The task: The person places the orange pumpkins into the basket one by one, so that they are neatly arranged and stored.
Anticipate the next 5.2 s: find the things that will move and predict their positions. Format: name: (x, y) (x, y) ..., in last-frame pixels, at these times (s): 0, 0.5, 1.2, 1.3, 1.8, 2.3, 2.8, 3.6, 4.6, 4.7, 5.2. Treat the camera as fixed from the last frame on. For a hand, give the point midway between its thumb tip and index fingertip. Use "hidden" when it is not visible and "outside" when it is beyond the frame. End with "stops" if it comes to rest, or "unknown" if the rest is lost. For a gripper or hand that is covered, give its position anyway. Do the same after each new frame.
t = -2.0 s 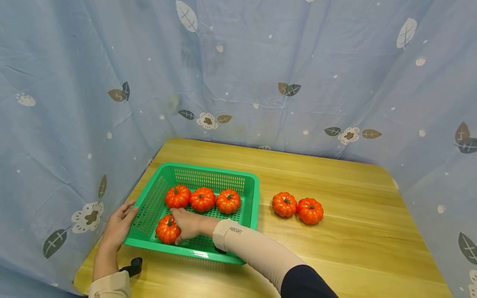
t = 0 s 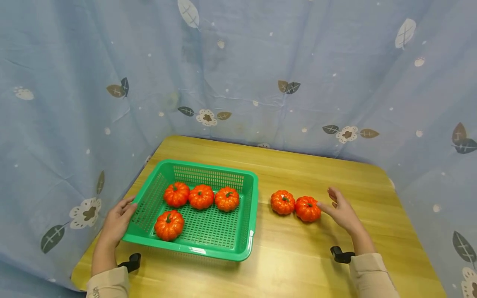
small orange pumpkin: (308, 209) (308, 209) (309, 208) (311, 206) (316, 185) (263, 168) (206, 188) (192, 218) (194, 228) stops
right hand: (322, 195) (316, 210) (310, 206) (313, 205) (318, 183) (263, 166) (204, 185) (189, 217) (193, 226) (193, 226) (192, 222)

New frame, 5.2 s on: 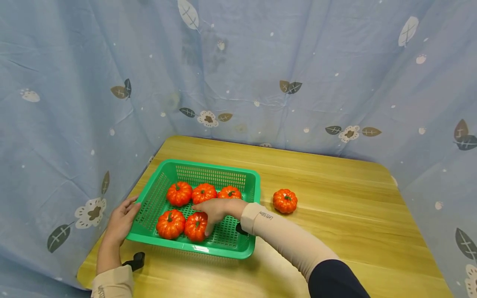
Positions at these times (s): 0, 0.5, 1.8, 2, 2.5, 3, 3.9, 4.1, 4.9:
small orange pumpkin: (285, 201) (285, 201) (285, 201) (284, 199) (283, 199) (288, 181) (228, 207) (227, 215) (226, 225)
right hand: (195, 221) (212, 184) (291, 199) (287, 199) (283, 198) (286, 181) (224, 209) (223, 217) (224, 229)

